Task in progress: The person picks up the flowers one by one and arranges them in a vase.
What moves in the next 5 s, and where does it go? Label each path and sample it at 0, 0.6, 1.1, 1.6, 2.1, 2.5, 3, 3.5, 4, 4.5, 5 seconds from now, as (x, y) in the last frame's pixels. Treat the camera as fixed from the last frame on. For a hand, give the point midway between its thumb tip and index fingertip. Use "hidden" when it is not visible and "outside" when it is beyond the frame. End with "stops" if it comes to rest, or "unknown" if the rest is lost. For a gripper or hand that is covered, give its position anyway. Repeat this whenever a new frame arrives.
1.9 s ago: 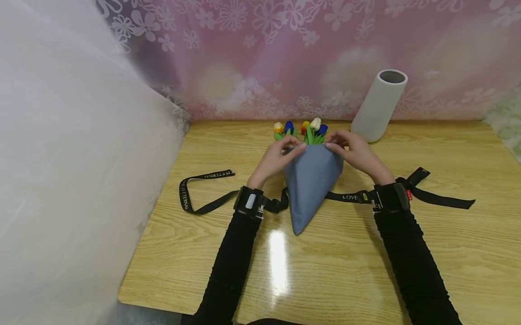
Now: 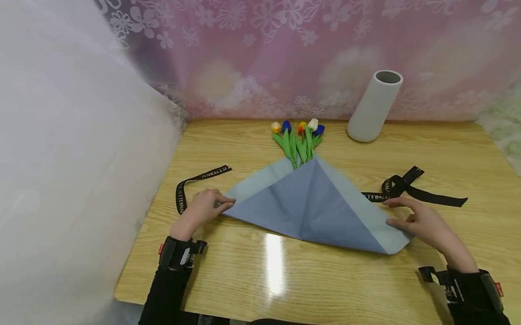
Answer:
blue wrapping paper: (313, 206) (312, 207) (300, 204) (305, 207) (301, 184) (302, 184) (303, 203) (300, 212) stops
left hand: (237, 203) (306, 217) (286, 221) (270, 220) (268, 198) (259, 183) (253, 226) (296, 211) (272, 216) (240, 198) (323, 113)
right hand: (389, 209) (334, 190) (338, 217) (343, 231) (335, 206) (348, 182) (352, 225) (314, 213) (342, 214) (372, 207) (408, 113)

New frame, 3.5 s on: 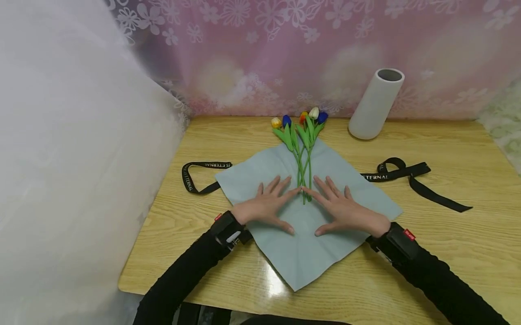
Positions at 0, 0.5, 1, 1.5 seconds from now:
left hand: (297, 207) (273, 212) (242, 194) (324, 110)
right hand: (315, 209) (343, 211) (372, 203) (408, 111)

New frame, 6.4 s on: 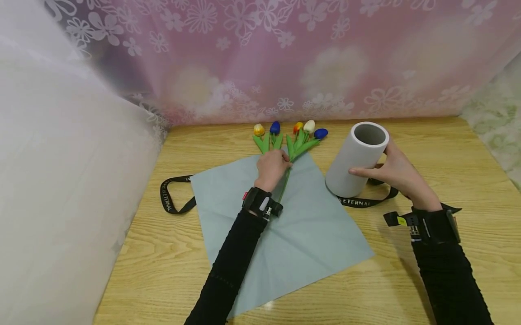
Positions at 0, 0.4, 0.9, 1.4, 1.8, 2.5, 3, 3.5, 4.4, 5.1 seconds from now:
white tulip: (295, 151) (297, 149) (303, 143) (305, 136) (308, 128) (309, 118) (302, 110) (302, 106) (288, 87) (354, 77)
left hand: (294, 163) (295, 161) (299, 155) (301, 147) (304, 142) (307, 135) (306, 128) (307, 125) (310, 106) (364, 97)

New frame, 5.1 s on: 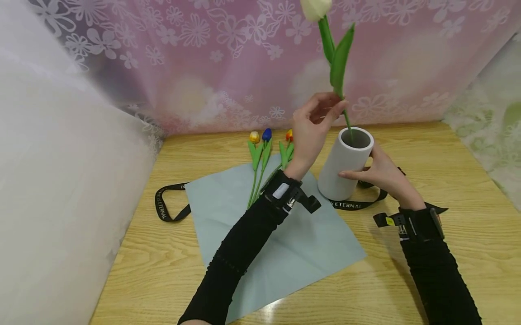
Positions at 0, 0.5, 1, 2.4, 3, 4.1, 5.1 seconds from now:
white tulip: (338, 86) (358, 114) (364, 120) (364, 135) stops
left hand: (347, 104) (363, 128) (363, 136) (305, 119) (292, 136) (288, 175) (287, 170)

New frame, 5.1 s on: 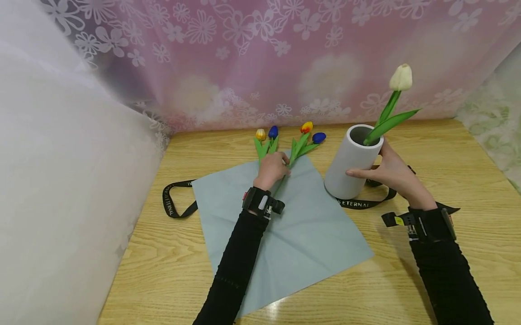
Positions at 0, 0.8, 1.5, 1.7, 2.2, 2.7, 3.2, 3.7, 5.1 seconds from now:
orange-yellow tulip: (292, 160) (298, 150) (304, 143) (307, 140) (308, 128) (304, 113) (294, 103) (295, 87) (361, 113)
left hand: (293, 168) (298, 158) (304, 150) (307, 147) (309, 138) (309, 125) (309, 117) (312, 97) (362, 125)

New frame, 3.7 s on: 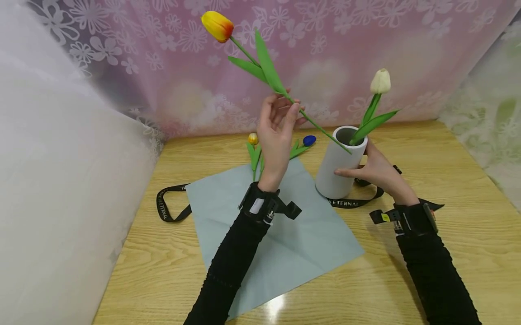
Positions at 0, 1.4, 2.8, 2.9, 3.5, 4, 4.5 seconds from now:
orange-yellow tulip: (281, 91) (346, 115) (344, 132) stops
blue tulip: (292, 156) (292, 156) (292, 156) (292, 156) (292, 156) (279, 158) (279, 159)
left hand: (297, 100) (346, 127) (294, 131) (292, 133) (282, 150) (279, 165) (280, 169)

